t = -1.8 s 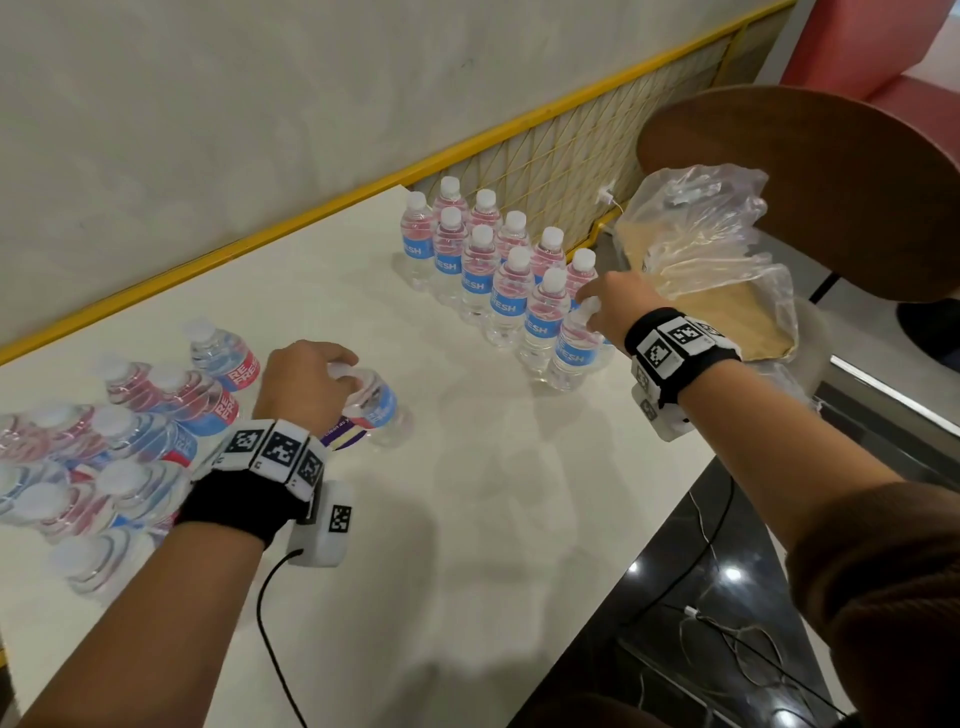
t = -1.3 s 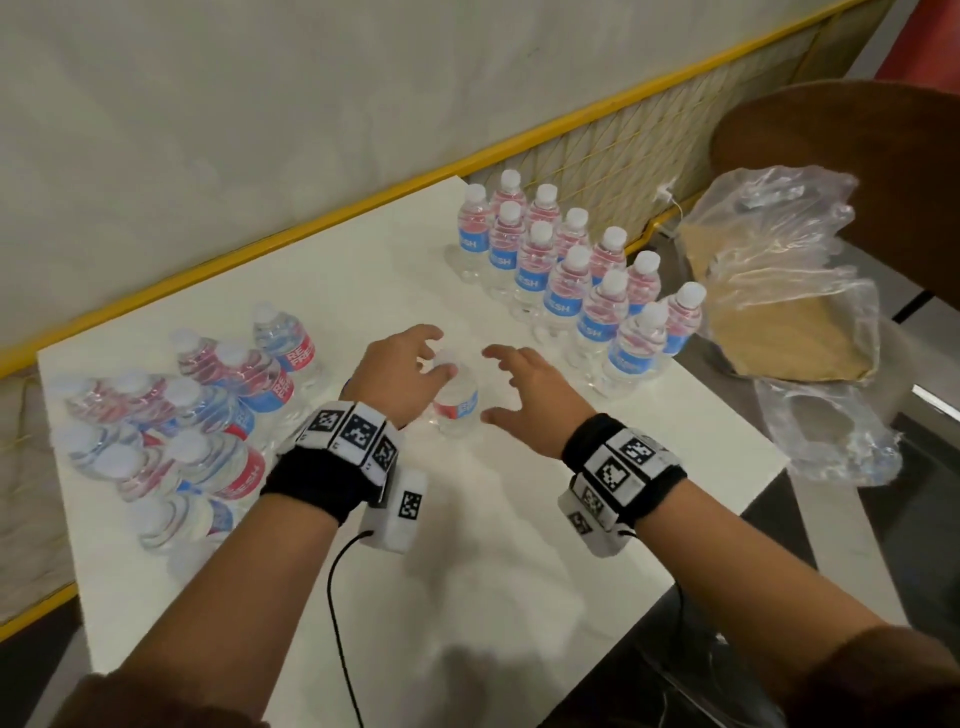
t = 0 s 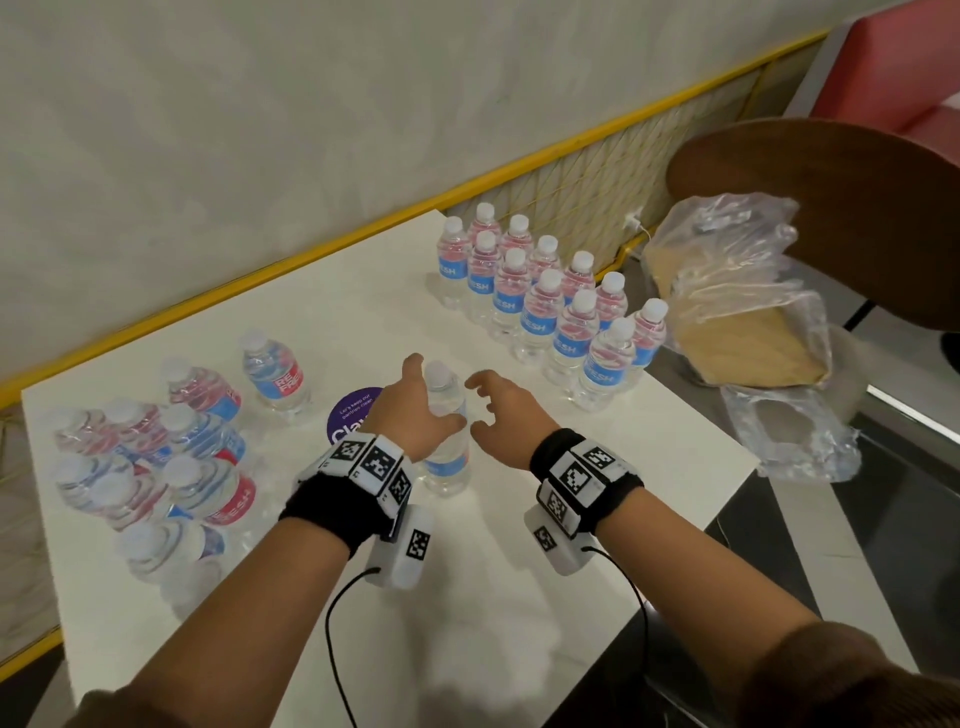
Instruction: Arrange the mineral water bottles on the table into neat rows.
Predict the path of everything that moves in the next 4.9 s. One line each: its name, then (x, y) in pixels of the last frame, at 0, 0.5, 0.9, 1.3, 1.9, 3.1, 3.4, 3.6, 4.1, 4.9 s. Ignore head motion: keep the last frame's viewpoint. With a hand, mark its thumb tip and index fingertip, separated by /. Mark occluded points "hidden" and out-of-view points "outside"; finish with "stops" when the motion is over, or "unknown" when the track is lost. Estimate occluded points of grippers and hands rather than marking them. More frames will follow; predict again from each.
small water bottle with white cap: (442, 392) (436, 380) (433, 372) (431, 365) (428, 355) (421, 365) (425, 369) (446, 349) (451, 288) (451, 288)
small water bottle with white cap: (446, 455) (446, 455) (494, 394) (466, 320) (416, 272) stops
small water bottle with white cap: (274, 374) (274, 374) (274, 374) (274, 374) (274, 374) (274, 374) (300, 371) (318, 370) (361, 366) (362, 362)
left hand: (461, 413)/(423, 362) (454, 378)/(439, 361) (437, 355)/(432, 343) (436, 351)/(433, 339) (432, 350)/(430, 332) (437, 360)/(414, 342) (318, 336)/(293, 306) (289, 351)/(274, 333) (364, 330)/(350, 328) (364, 329)/(349, 328)
right hand: (473, 423)/(467, 385) (427, 444)/(430, 399) (486, 383)/(491, 355) (458, 317)/(461, 286) (413, 248)/(422, 233) (402, 339)/(413, 337) (424, 349)/(422, 334) (443, 321)/(443, 309) (452, 267)/(452, 252) (451, 260)/(459, 244)

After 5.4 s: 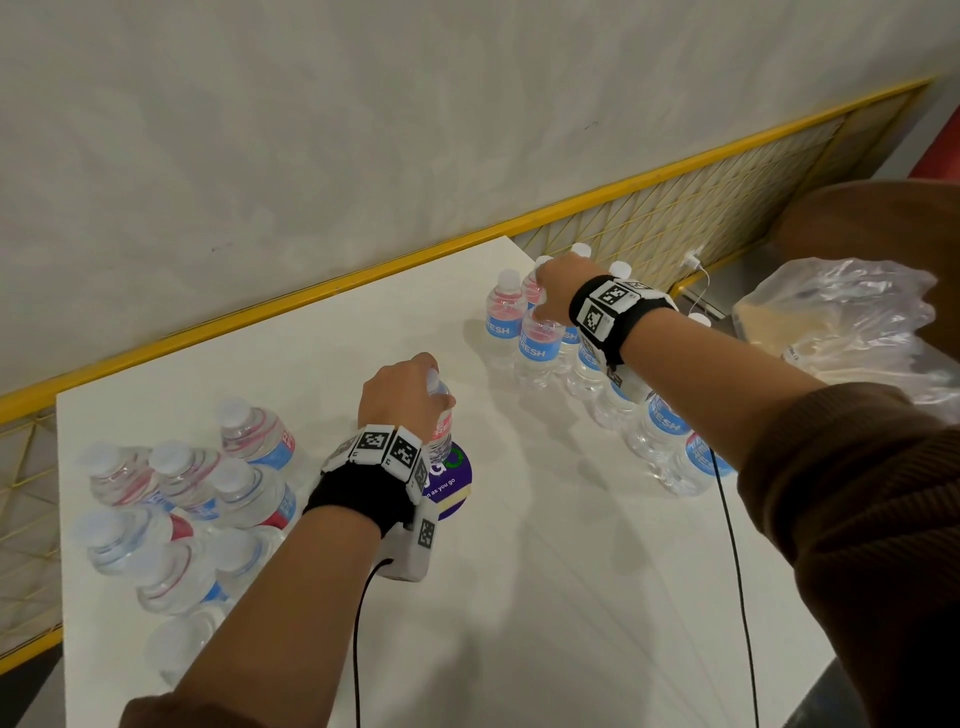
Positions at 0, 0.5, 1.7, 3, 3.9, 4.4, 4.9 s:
small water bottle with white cap: (439, 423) (438, 424) (546, 455) (583, 384) (573, 368) (579, 373) (579, 373)
small water bottle with white cap: (255, 497) (255, 497) hidden (493, 492) (490, 491) (490, 502) (474, 524)
small water bottle with white cap: (245, 557) (245, 557) (245, 557) (245, 557) (245, 557) (245, 557) (274, 566)
left hand: (449, 386)/(429, 375) (448, 386)/(429, 375) (402, 427)/(390, 400) (492, 459)/(487, 440) (493, 456)/(486, 435) (486, 468)/(460, 430) (323, 478)/(325, 444)
right hand: (537, 306)/(547, 286) (511, 287)/(501, 276) (560, 440)/(562, 416) (590, 352)/(584, 334) (579, 333)/(577, 314) (495, 466)/(469, 422) (465, 505)/(460, 468)

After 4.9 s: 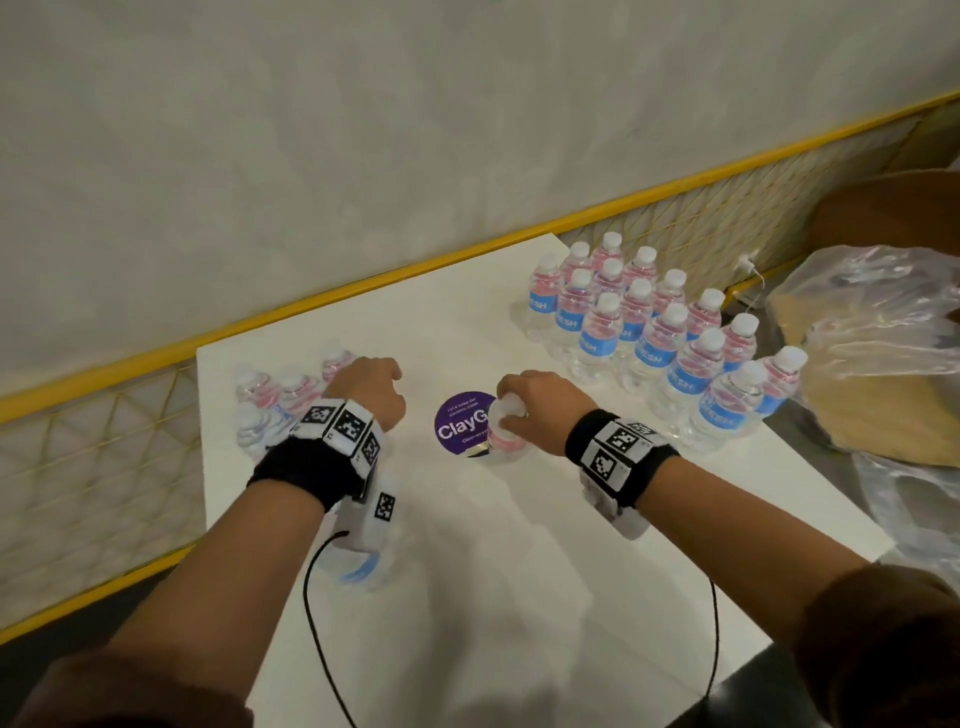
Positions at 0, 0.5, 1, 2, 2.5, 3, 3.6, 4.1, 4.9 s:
small water bottle with white cap: (506, 428) (598, 441) (642, 401) (636, 369) (628, 358) (633, 365) stops
small water bottle with white cap: (364, 464) (376, 472) (535, 473) (554, 456) (553, 456) (551, 460) (561, 467) (659, 459) (684, 442)
small water bottle with white cap: (357, 561) (357, 561) (357, 561) (357, 561) (357, 561) (357, 561) (369, 568) (448, 557) (569, 486)
left hand: (396, 390)/(397, 371) (368, 453)/(366, 428) (530, 444)/(528, 426) (572, 436)/(561, 420) (571, 436)/(561, 422) (572, 449)/(545, 421) (389, 550)/(398, 499) (453, 521)/(446, 502) (572, 486)/(554, 447)
right hand: (501, 420)/(499, 396) (598, 421)/(598, 403) (651, 372)/(631, 355) (652, 338)/(643, 324) (642, 329)/(634, 316) (550, 401)/(553, 387) (562, 445)/(558, 425) (668, 429)/(658, 414) (697, 416)/(695, 393)

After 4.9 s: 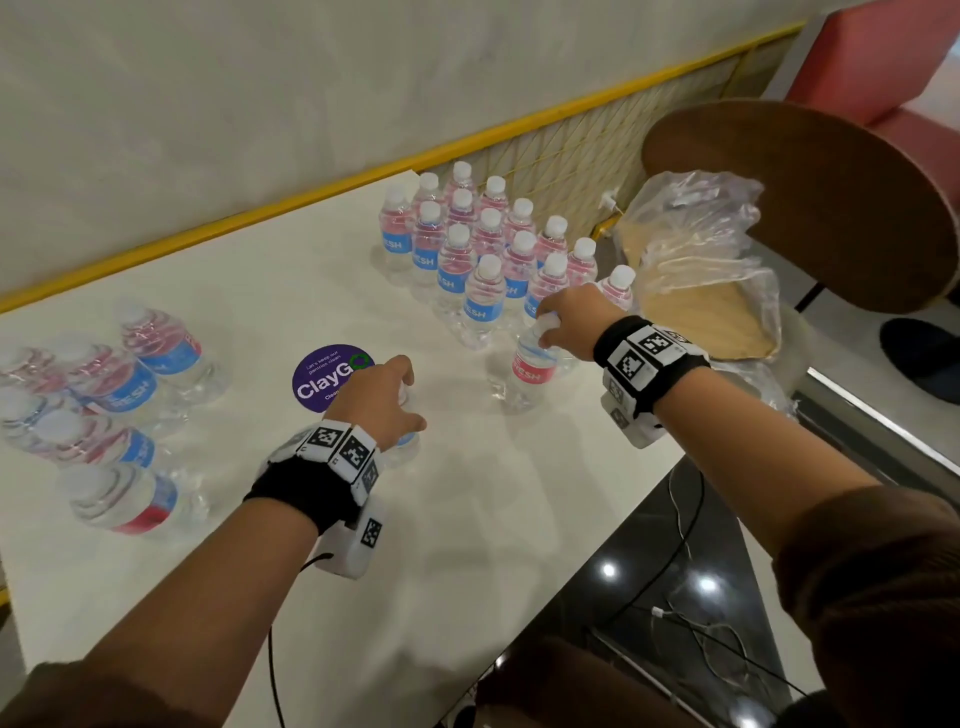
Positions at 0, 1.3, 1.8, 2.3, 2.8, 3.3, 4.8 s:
small water bottle with white cap: (533, 365) (515, 323) (516, 321) stops
small water bottle with white cap: (403, 420) (404, 424) (405, 421) (400, 422) (445, 411) (546, 375) (541, 351)
small water bottle with white cap: (126, 498) (126, 498) (126, 498) (126, 498) (213, 460) (296, 425) (381, 385)
left hand: (428, 423)/(407, 387) (426, 418)/(407, 383) (425, 417)/(406, 382) (367, 438)/(358, 378) (154, 474)/(150, 429) (272, 384)/(279, 378) (389, 344)/(367, 342)
right hand: (541, 338)/(541, 316) (531, 291)/(513, 282) (527, 288)/(523, 267) (390, 419)/(380, 379) (438, 390)/(441, 371) (548, 351)/(555, 336) (545, 319)/(553, 279)

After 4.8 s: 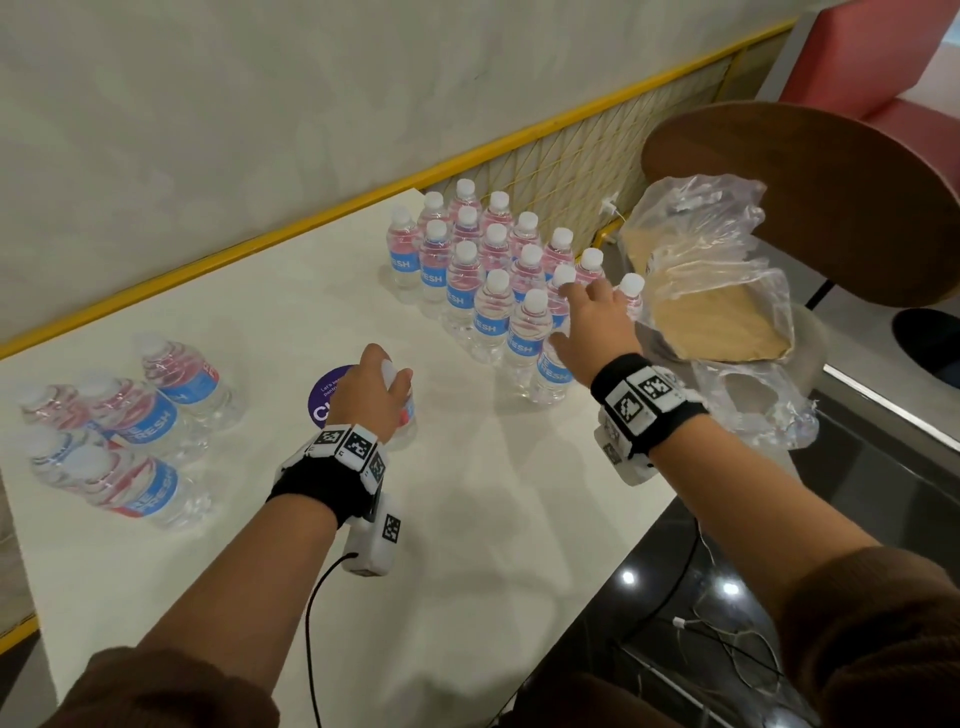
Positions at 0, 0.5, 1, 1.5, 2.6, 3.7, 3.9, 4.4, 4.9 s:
small water bottle with white cap: (555, 365) (571, 349) stops
small water bottle with white cap: (399, 407) (359, 421) (373, 431) (467, 416) (483, 370) (479, 363) (478, 363) (472, 364) (444, 337)
small water bottle with white cap: (127, 482) (129, 479) (131, 476) (359, 405) (374, 305) (383, 275) stops
left hand: (405, 365)/(383, 364) (224, 427)/(198, 397) (170, 478)/(89, 461) (373, 407)/(345, 384) (394, 308)/(365, 270) (400, 302)/(375, 291) (402, 300)/(375, 293) (420, 341)/(406, 301) (470, 364)/(438, 340)
right hand: (558, 334)/(565, 293) (349, 435)/(356, 364) (385, 426)/(382, 384) (484, 416)/(470, 377) (493, 380)/(482, 346) (492, 383)/(479, 346) (491, 383)/(478, 347) (487, 383)/(472, 347) (460, 354)/(474, 303)

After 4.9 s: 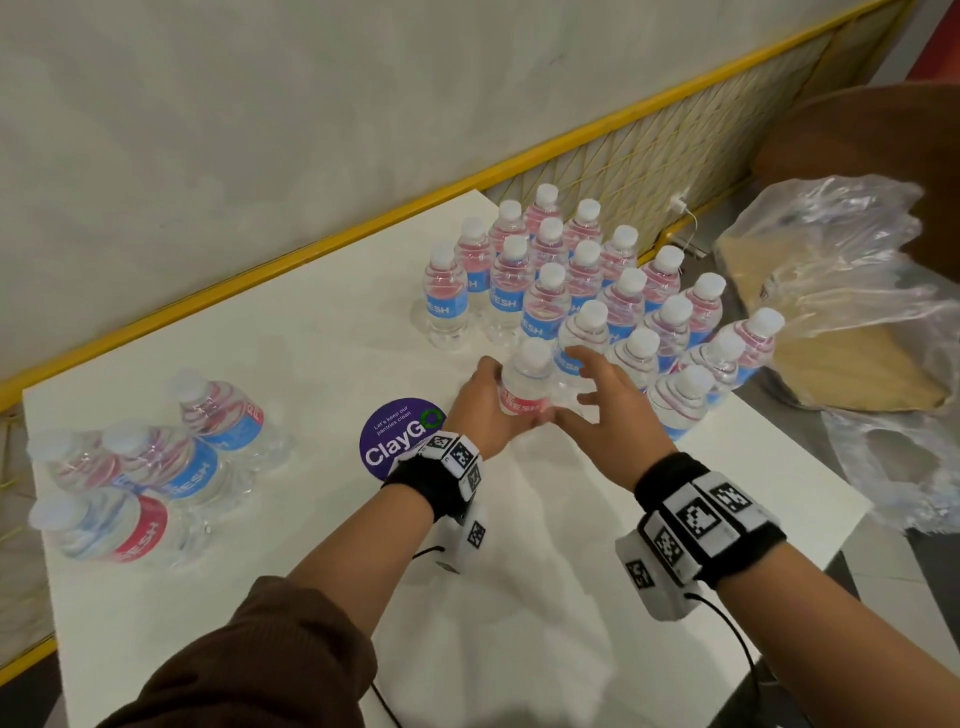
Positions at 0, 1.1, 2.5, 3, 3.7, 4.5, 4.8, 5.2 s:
small water bottle with white cap: (525, 383) (508, 376) (557, 428) (559, 414) (561, 413) (561, 413) (560, 414) (525, 380)
small water bottle with white cap: (223, 414) (278, 376) (514, 352) (480, 329) (481, 313) stops
left hand: (552, 413)/(511, 378) (284, 362)/(252, 330) (527, 391)/(501, 344) (495, 373)/(463, 351) (487, 361)/(461, 349) (494, 344)/(465, 320) (503, 344)/(465, 332) (521, 425)/(506, 367)
right hand: (548, 409)/(565, 344) (526, 343)/(502, 317) (558, 417)/(550, 384) (564, 405)/(558, 366) (565, 406)/(559, 366) (565, 407)/(556, 367) (563, 407)/(555, 367) (543, 368)/(517, 333)

